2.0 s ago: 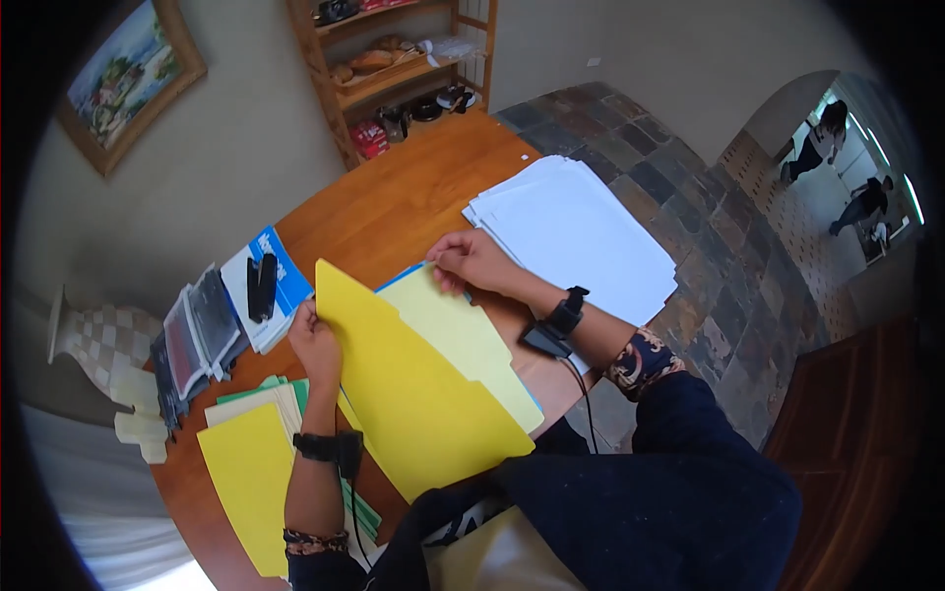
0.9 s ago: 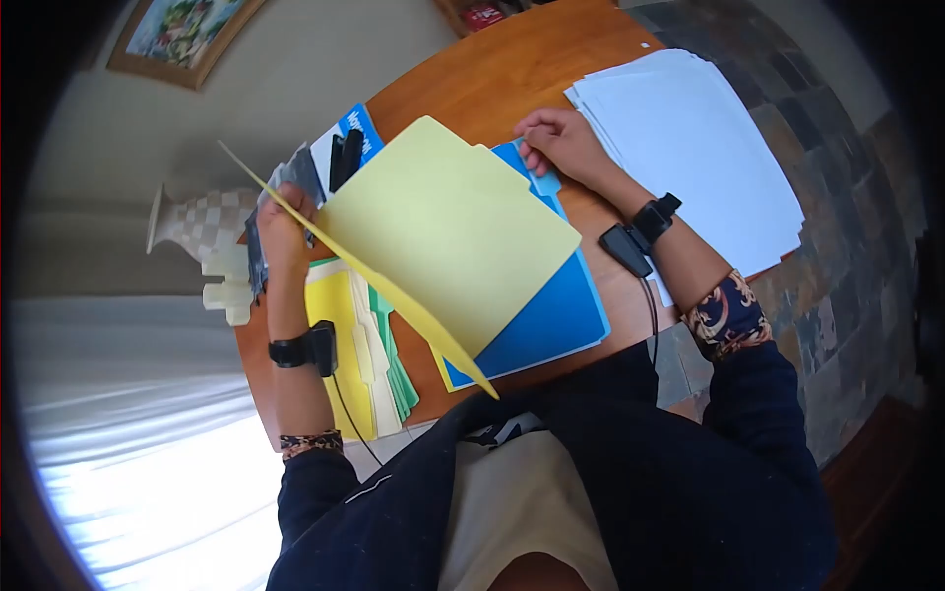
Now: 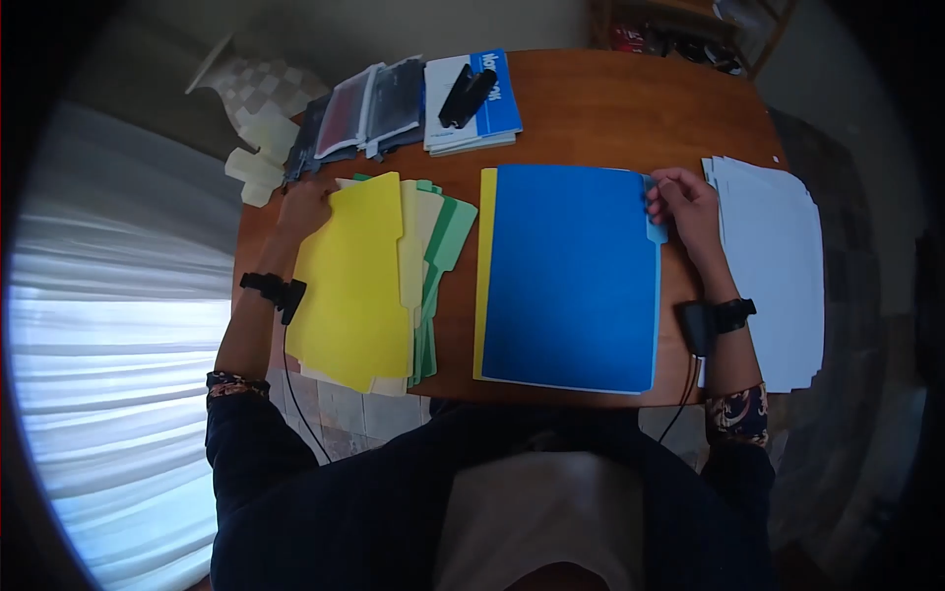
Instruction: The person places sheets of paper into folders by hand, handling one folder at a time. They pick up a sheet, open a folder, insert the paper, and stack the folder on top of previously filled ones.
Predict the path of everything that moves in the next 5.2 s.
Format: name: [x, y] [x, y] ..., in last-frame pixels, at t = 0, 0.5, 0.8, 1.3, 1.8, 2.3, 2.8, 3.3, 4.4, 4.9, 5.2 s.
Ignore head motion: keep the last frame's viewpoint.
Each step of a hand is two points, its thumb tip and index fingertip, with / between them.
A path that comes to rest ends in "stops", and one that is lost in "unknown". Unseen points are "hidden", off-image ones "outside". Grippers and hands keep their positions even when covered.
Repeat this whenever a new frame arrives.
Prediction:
yellow file folder: [351, 281] [364, 241] stops
blue file folder: [570, 278] [574, 274] [560, 274] [561, 275] [568, 268] [576, 272] [565, 282] [569, 268] [586, 259] [560, 264] [559, 252]
white sheet of paper: hidden hidden hidden hidden hidden [611, 195] [600, 212] [637, 213] [771, 266] stops
left hand: [327, 192]/[334, 186] [538, 176]/[555, 160] [542, 163]/[557, 151] [540, 162]/[556, 154] [532, 167]/[557, 155] [507, 152]/[523, 149] [507, 137]/[510, 146] [501, 145]/[517, 141] [513, 153]/[533, 146] [510, 145]/[521, 148] [500, 130]/[500, 140]
right hand: [663, 181]/[651, 177] [669, 198]/[653, 201] [659, 202]/[643, 201] [658, 205]/[641, 201] [658, 197]/[629, 181] [664, 207]/[650, 203] [626, 243]/[616, 241] [656, 211]/[651, 199] [756, 234]/[746, 231] [656, 185]/[641, 184] [656, 192]/[642, 189]

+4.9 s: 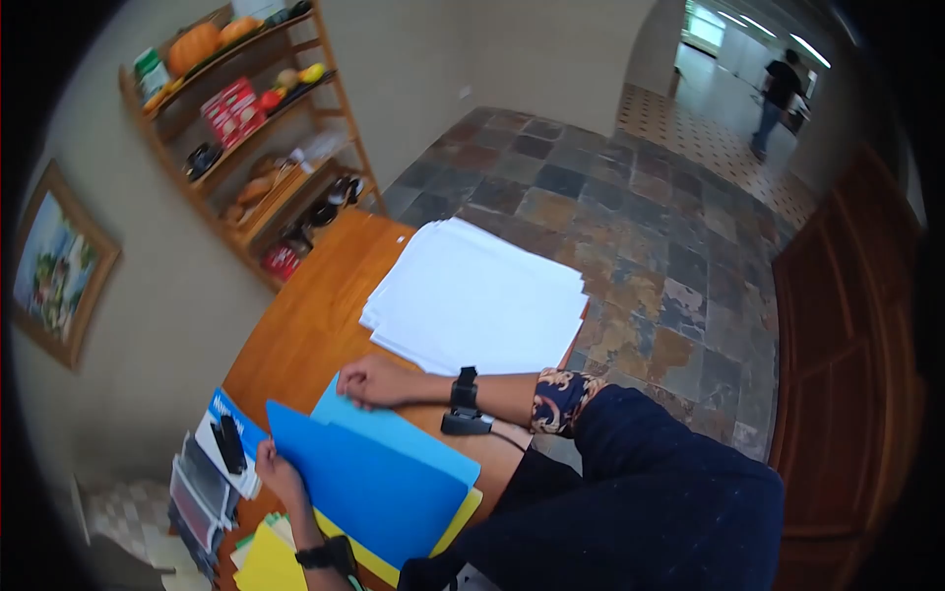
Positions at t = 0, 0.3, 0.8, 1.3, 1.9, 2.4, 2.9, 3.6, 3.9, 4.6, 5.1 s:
blue file folder: [376, 480] [367, 475] [310, 511] outside [292, 588] stops
yellow file folder with middle tab: [443, 529] [443, 529] [443, 529] [443, 529] [443, 529] [443, 529] [443, 529] [404, 461] [399, 461] [397, 475] [408, 494]
left hand: [276, 451]/[281, 447] [262, 449]/[267, 456] [184, 482]/[196, 487] [234, 586]/[235, 584] [269, 523]/[266, 505] [303, 467]/[292, 443] [298, 469]/[289, 444] [295, 469]/[288, 444] [294, 469]/[287, 443] [286, 471]/[284, 456] [265, 473]/[270, 476]
right hand: [347, 385]/[342, 394] [352, 389]/[346, 396] [349, 392]/[342, 393] [347, 386]/[342, 391] [352, 384]/[353, 391] [351, 394]/[350, 400] [347, 388]/[346, 399] [346, 386]/[342, 394] [344, 383]/[337, 393] [350, 424]/[339, 433] [357, 417]/[358, 420]

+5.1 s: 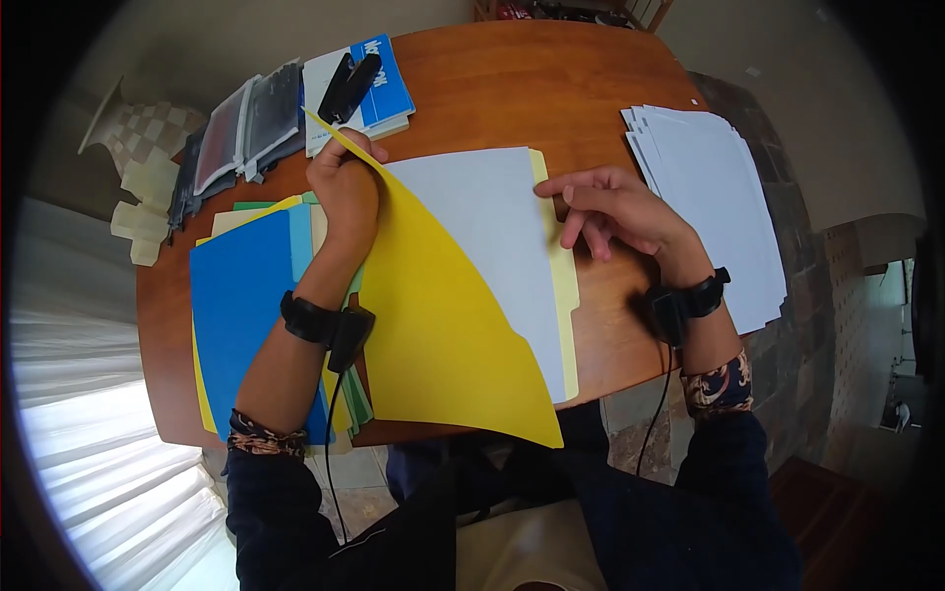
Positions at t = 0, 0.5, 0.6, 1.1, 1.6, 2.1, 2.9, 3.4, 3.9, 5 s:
yellow file folder with middle tab: [450, 303] [452, 306] [452, 307] [455, 298] [456, 287] [452, 300] [466, 274] [466, 273] [472, 284] [459, 279]
white sheet of paper: [487, 244] [487, 244] [490, 240] [452, 187] [468, 207] [481, 224] [508, 140] [532, 202] [600, 226] [739, 261]
left hand: [362, 149]/[369, 156] [364, 145]/[372, 159] [364, 144]/[372, 158] [368, 150]/[374, 159] [377, 157]/[403, 142] [375, 149]/[380, 159] [392, 162]/[417, 157] [391, 159]/[414, 154] [392, 153]/[412, 147] [409, 152]/[414, 164]
right hand: [569, 193]/[547, 197] [570, 198]/[548, 192] [563, 205]/[539, 199] [540, 263]/[502, 271] [522, 303]/[478, 271] [536, 203]/[522, 183] [532, 230]/[491, 222] [523, 244]/[500, 228] [643, 192]/[627, 176] [679, 265]/[674, 223]

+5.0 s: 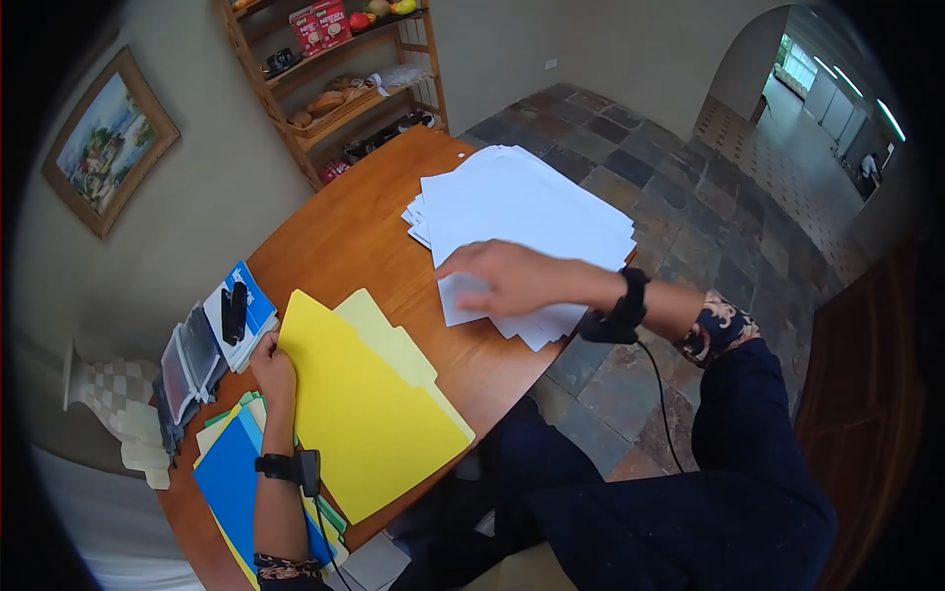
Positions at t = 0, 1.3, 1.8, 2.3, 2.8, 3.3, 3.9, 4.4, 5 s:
blue file folder: [236, 488] [236, 488] [236, 488] [236, 488] outside [487, 560] hidden hidden hidden
yellow file folder with middle tab: [372, 406] [382, 424] [331, 424] [259, 529] [303, 515] [363, 509] [392, 495] [356, 459] [271, 348]
stack of colored folders: [254, 488] [254, 488] [254, 488] [254, 488] [331, 505] [403, 482] [416, 456] [389, 410] [323, 272]
left hand: [284, 340]/[290, 347] [266, 332]/[269, 331] [240, 463]/[223, 406] [211, 542]/[210, 530] [263, 530]/[234, 518] [304, 535]/[303, 515] [338, 508]/[327, 475] [313, 490]/[295, 455] [206, 440]/[176, 398]
right hand: [463, 298]/[444, 273] [434, 433]/[396, 409] [404, 429]/[373, 409] [356, 460]/[345, 452] [370, 467]/[354, 455] [430, 435]/[406, 409] [465, 428]/[442, 395] [446, 366]/[436, 321] [397, 248]/[387, 212]

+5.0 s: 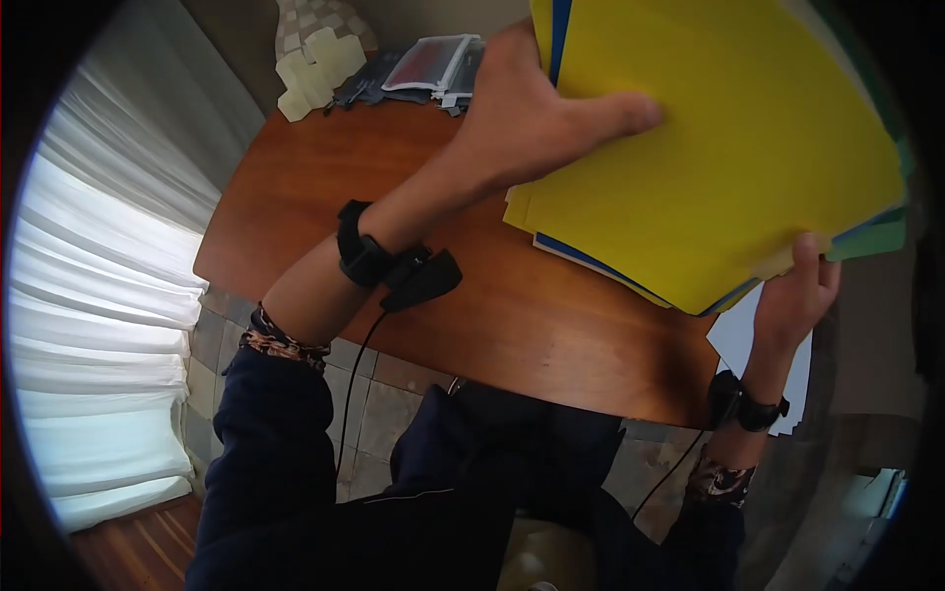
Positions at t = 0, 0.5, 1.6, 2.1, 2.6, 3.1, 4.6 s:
yellow file folder with middle tab: [716, 155] [663, 156] [683, 157] [655, 202] [668, 219] [654, 164] [657, 207]
stack of colored folders: [716, 160] [672, 149] [686, 151] [658, 191] [665, 227] [657, 162] [666, 196]
left hand: [665, 115]/[630, 55] [588, 164]/[581, 118] [538, 276]/[551, 272] [486, 236]/[502, 228] [557, 227]/[564, 209] [597, 159]/[593, 124] [627, 127]/[594, 35]
right hand: [805, 234]/[805, 209] [727, 254]/[728, 235] [787, 199]/[797, 186] [732, 229]/[751, 225] [740, 245]/[730, 231] [713, 265]/[715, 223] [759, 292]/[745, 247]

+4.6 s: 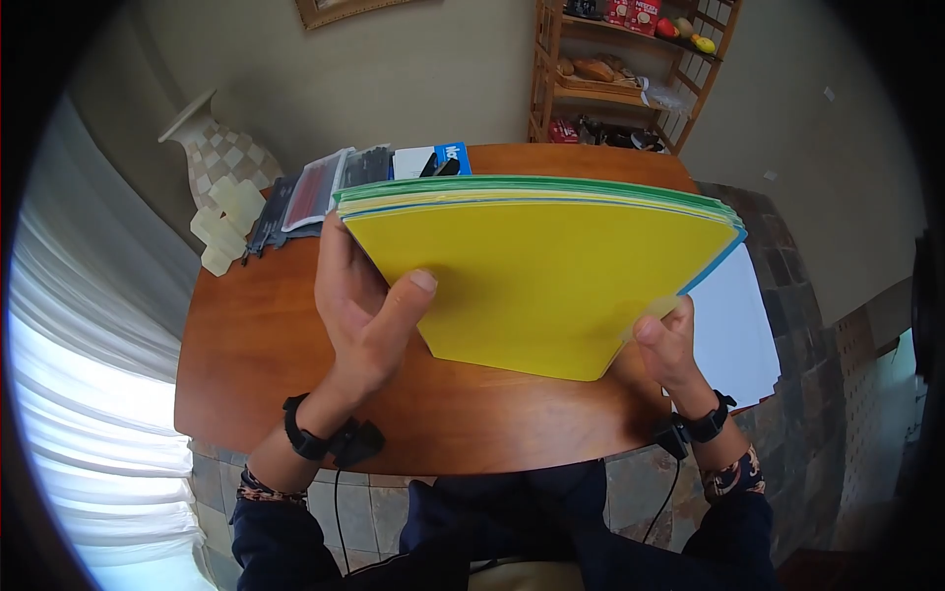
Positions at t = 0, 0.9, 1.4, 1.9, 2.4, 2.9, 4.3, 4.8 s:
yellow file folder with middle tab: [532, 281] [532, 328] [525, 343] [541, 339] [541, 339] [541, 339] [513, 347] [435, 341]
white sheet of paper: [731, 325] [731, 325] [731, 325] [731, 325] [731, 325] [711, 298] [616, 296] [542, 324]
stack of colored folders: [532, 270] [534, 331] [526, 345] [543, 341] stops
left hand: [422, 275]/[382, 187] [460, 305]/[473, 308] [460, 333]/[464, 324] [459, 335]/[460, 306] [516, 429]/[533, 346] [536, 437]/[551, 351] [490, 416]/[493, 374] [443, 416]/[440, 390]
right hand: [643, 328]/[623, 285] [616, 285]/[597, 301] [614, 327]/[607, 308] [618, 319]/[628, 291] [611, 329]/[628, 292] [673, 349]/[700, 286] [619, 353]/[605, 313] [507, 426]/[507, 359]

